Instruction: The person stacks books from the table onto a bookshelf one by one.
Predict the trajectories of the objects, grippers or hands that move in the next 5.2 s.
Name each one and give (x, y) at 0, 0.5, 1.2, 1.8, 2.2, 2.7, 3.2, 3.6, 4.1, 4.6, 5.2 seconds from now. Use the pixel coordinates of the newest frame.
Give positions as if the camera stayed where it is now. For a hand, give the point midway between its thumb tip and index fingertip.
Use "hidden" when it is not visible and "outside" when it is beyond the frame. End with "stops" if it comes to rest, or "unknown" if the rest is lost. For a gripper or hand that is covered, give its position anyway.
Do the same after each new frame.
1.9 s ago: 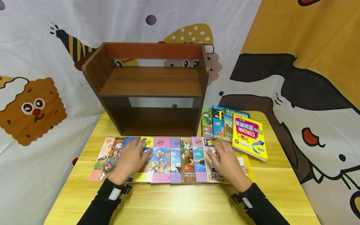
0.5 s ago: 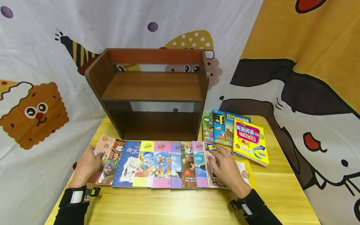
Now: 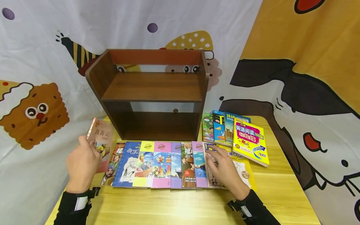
pink Journey to the West book: (100, 145) (146, 138) (170, 142) (173, 146) (160, 124) (155, 103) (153, 102) (154, 99) (155, 93) (156, 86) (155, 86)
left hand: (90, 144) (134, 134) (150, 130) (151, 131) (135, 119) (133, 96) (135, 99) (137, 107) (136, 102) (139, 94) (138, 93)
right hand: (208, 155) (185, 146) (191, 143) (196, 130) (191, 130) (185, 106) (180, 106) (180, 108) (179, 103) (180, 95) (179, 93)

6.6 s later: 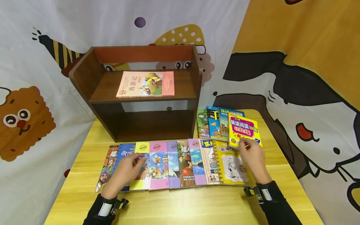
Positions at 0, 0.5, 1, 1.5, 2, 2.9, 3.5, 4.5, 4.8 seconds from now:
yellow and magenta English reading book: (245, 133) (245, 134) (245, 134) (248, 130) (240, 121) (188, 147) (184, 155) (170, 138) (168, 139)
left hand: (147, 158) (150, 159) (149, 157) (146, 153) (145, 146) (158, 137) (161, 138) (145, 132) (143, 134)
right hand: (243, 141) (260, 146) (263, 142) (261, 138) (255, 133) (212, 136) (203, 140) (202, 139) (198, 139)

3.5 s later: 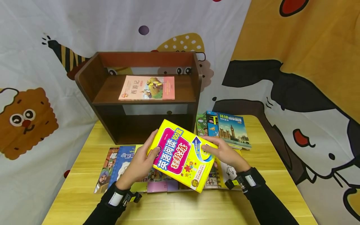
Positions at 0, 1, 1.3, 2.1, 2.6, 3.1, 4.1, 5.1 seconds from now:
yellow and magenta English reading book: (182, 156) (169, 139) (167, 140) (160, 137) (157, 140) (157, 139) (156, 129) (156, 129)
left hand: (160, 140) (145, 134) (143, 136) (137, 135) (137, 138) (141, 143) (142, 139) (139, 134)
right hand: (202, 143) (200, 142) (197, 142) (187, 136) (181, 138) (175, 142) (172, 139) (174, 136)

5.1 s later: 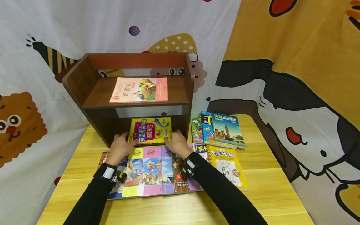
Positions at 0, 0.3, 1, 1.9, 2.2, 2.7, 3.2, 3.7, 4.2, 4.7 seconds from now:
red Sherlock Holmes book: (103, 159) (103, 159) (103, 159) (105, 164) (104, 165) (104, 161) (102, 163) (104, 156) (120, 154) (130, 151)
left hand: (133, 137) (139, 143) (139, 161) (99, 170) (100, 170) (99, 164) (88, 158) (92, 151) (120, 143) (139, 142)
right hand: (168, 138) (168, 141) (176, 160) (178, 162) (178, 162) (178, 161) (178, 160) (176, 161) (166, 157) (166, 152)

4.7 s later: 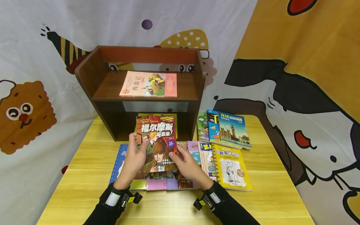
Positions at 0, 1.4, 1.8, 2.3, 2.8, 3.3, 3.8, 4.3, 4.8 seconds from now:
red Sherlock Holmes book: (156, 144) (166, 156) (167, 153) (166, 146) (161, 136) (158, 133) (154, 115) (152, 103) (150, 99)
left hand: (146, 137) (151, 133) (152, 135) (148, 131) (138, 126) (134, 125) (128, 107) (125, 95) (129, 102)
right hand: (173, 148) (181, 147) (181, 143) (189, 131) (190, 136) (186, 137) (184, 117) (180, 101) (177, 103)

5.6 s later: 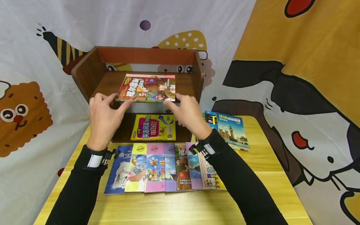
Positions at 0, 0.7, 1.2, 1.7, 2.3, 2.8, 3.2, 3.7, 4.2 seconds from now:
left hand: (124, 97) (121, 95) (121, 94) (120, 94) (126, 118) (132, 151) (136, 163) stops
right hand: (171, 97) (169, 95) (169, 93) (169, 94) (184, 120) (223, 140) (247, 137) (245, 142) (252, 135)

